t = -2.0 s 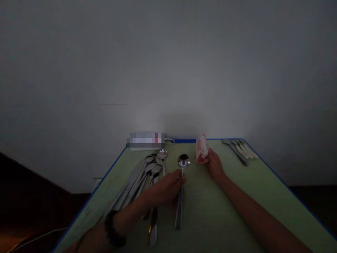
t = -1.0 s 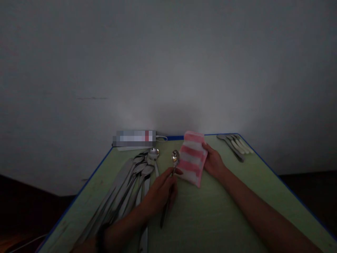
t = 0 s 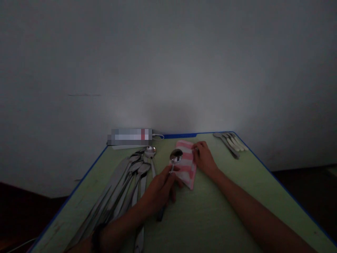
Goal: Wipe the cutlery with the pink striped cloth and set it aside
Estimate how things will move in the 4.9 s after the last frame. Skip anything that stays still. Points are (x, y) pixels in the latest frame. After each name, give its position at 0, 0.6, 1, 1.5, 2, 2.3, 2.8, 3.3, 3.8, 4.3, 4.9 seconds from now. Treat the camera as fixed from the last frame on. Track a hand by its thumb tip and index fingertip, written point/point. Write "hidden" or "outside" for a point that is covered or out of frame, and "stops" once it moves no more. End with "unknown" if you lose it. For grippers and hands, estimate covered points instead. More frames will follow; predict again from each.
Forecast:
pink striped cloth: (186, 164) (186, 164) (186, 166) (195, 146) (189, 154) (186, 157) (183, 165) (185, 163) (186, 161) stops
round-bowled steel spoon: (168, 183) (168, 183) (171, 189) (172, 188) (171, 186) (172, 187) (172, 186) (179, 174) stops
left hand: (177, 174)/(180, 171) (175, 173)/(178, 176) (179, 177)/(182, 188) (180, 177)/(183, 188) (179, 175)/(183, 186) (181, 177)/(184, 187) (182, 180)/(185, 186) (179, 178)/(181, 188) (180, 180)/(182, 190) (179, 178)/(182, 187) (181, 180)/(183, 190)
right hand: (195, 151)/(191, 149) (191, 152)/(189, 153) (192, 152)/(196, 143) (202, 144)/(200, 140) (203, 145)/(196, 149) (191, 155)/(188, 153) (186, 162)/(181, 159) unknown

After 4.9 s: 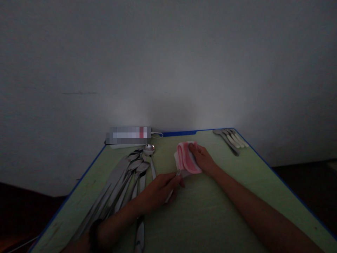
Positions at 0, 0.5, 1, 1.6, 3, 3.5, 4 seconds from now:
round-bowled steel spoon: (179, 174) (180, 171) (179, 171) (180, 170) (176, 164) (179, 171) (180, 171)
left hand: (180, 179)/(183, 189) (179, 178)/(171, 199) (177, 179)/(170, 200) (179, 177)/(172, 200) (173, 173)/(175, 171) (178, 188)/(182, 189) (180, 190)/(183, 191)
right hand: (191, 147)/(190, 154) (195, 149)/(194, 144) (193, 145)/(189, 151) (193, 145)/(187, 147) (189, 146)/(187, 147) (188, 147)/(185, 148) (188, 147)/(182, 150)

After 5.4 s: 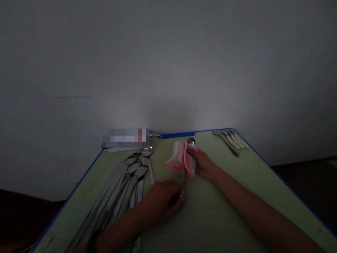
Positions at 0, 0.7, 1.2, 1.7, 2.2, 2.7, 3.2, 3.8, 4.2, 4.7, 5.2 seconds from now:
pink striped cloth: (182, 158) (184, 154) (183, 155) (188, 156) (188, 153) (185, 155) (191, 149) (184, 154) (190, 148) (180, 162) (182, 158)
round-bowled steel spoon: (185, 174) (185, 172) (183, 170) (183, 172) (183, 172) (184, 169) (186, 170) (184, 169) (185, 168) (182, 163) (183, 166)
left hand: (183, 199)/(177, 203) (182, 195)/(172, 204) (179, 188)/(170, 198) (177, 203)/(167, 209) (177, 199)/(172, 208) (179, 191)/(173, 203) (176, 193)/(174, 203) (179, 186)/(176, 199) (180, 183)/(175, 199) (178, 179)/(177, 191) (180, 181)/(177, 195)
right hand: (188, 147)/(185, 150) (193, 144)/(188, 146) (190, 145)/(188, 148) (190, 151)/(191, 142) (196, 141)/(191, 148) (191, 149)/(190, 146) (199, 139)/(193, 140) (193, 145)/(189, 146) (198, 141)/(194, 144) (187, 153)/(182, 161) (192, 148)/(186, 153)

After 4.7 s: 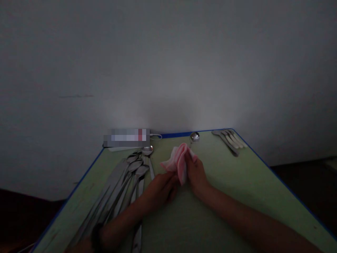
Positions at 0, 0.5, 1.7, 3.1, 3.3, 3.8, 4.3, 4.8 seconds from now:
pink striped cloth: (180, 162) (181, 157) (178, 162) (188, 154) (188, 153) (182, 156) (190, 149) (181, 155)
left hand: (178, 178)/(177, 189) (180, 180)/(177, 193) (177, 172)/(171, 189) (174, 173)/(176, 183) (176, 175)/(173, 188) (176, 175)/(174, 189) (176, 175)/(174, 189) (170, 169)/(169, 182)
right hand: (187, 153)/(182, 160) (192, 148)/(186, 153) (185, 151)/(182, 157) (189, 151)/(190, 142) (191, 147)/(190, 145) (189, 148)/(183, 151) (196, 145)/(191, 149) (188, 150)/(184, 154)

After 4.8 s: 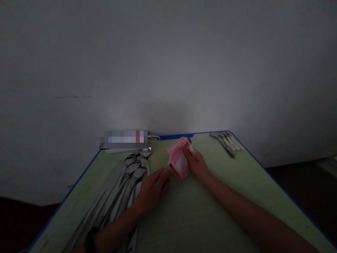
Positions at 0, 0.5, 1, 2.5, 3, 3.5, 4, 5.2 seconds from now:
pink striped cloth: (179, 157) (172, 165) (176, 164) stops
round-bowled steel spoon: (174, 164) (179, 156) (224, 141) (222, 142) (221, 142) (222, 142) hidden (221, 142)
left hand: (169, 170)/(168, 184) (172, 171)/(171, 186) (179, 185)/(183, 190) (179, 188)/(177, 196) stops
right hand: (186, 151)/(182, 155) (177, 157)/(170, 163) (223, 137)/(221, 140) (221, 141)/(220, 142) (222, 139)/(221, 140) (219, 142)/(219, 142) unknown

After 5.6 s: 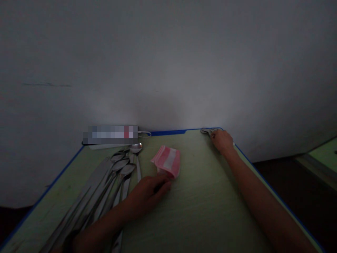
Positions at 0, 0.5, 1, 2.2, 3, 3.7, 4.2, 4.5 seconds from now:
pink striped cloth: (167, 161) (167, 161) (165, 163) (161, 166) (161, 163) (181, 143) (177, 157) (177, 152)
long steel spoon: hidden hidden hidden hidden (101, 179) (152, 189) (149, 188) (150, 190)
left hand: (170, 184)/(167, 194) (170, 185)/(168, 192) (158, 172)/(160, 174) (107, 182)/(97, 193) (116, 168)/(110, 178) (158, 173)/(163, 177) (155, 173)/(159, 180) (157, 174)/(160, 180)
right hand: (214, 137)/(213, 137) (212, 139)/(212, 135) (171, 158)/(168, 151) (162, 166)/(161, 161) (159, 175)/(161, 159) (186, 145)/(182, 146) (185, 144)/(183, 141) (183, 142)/(177, 142)

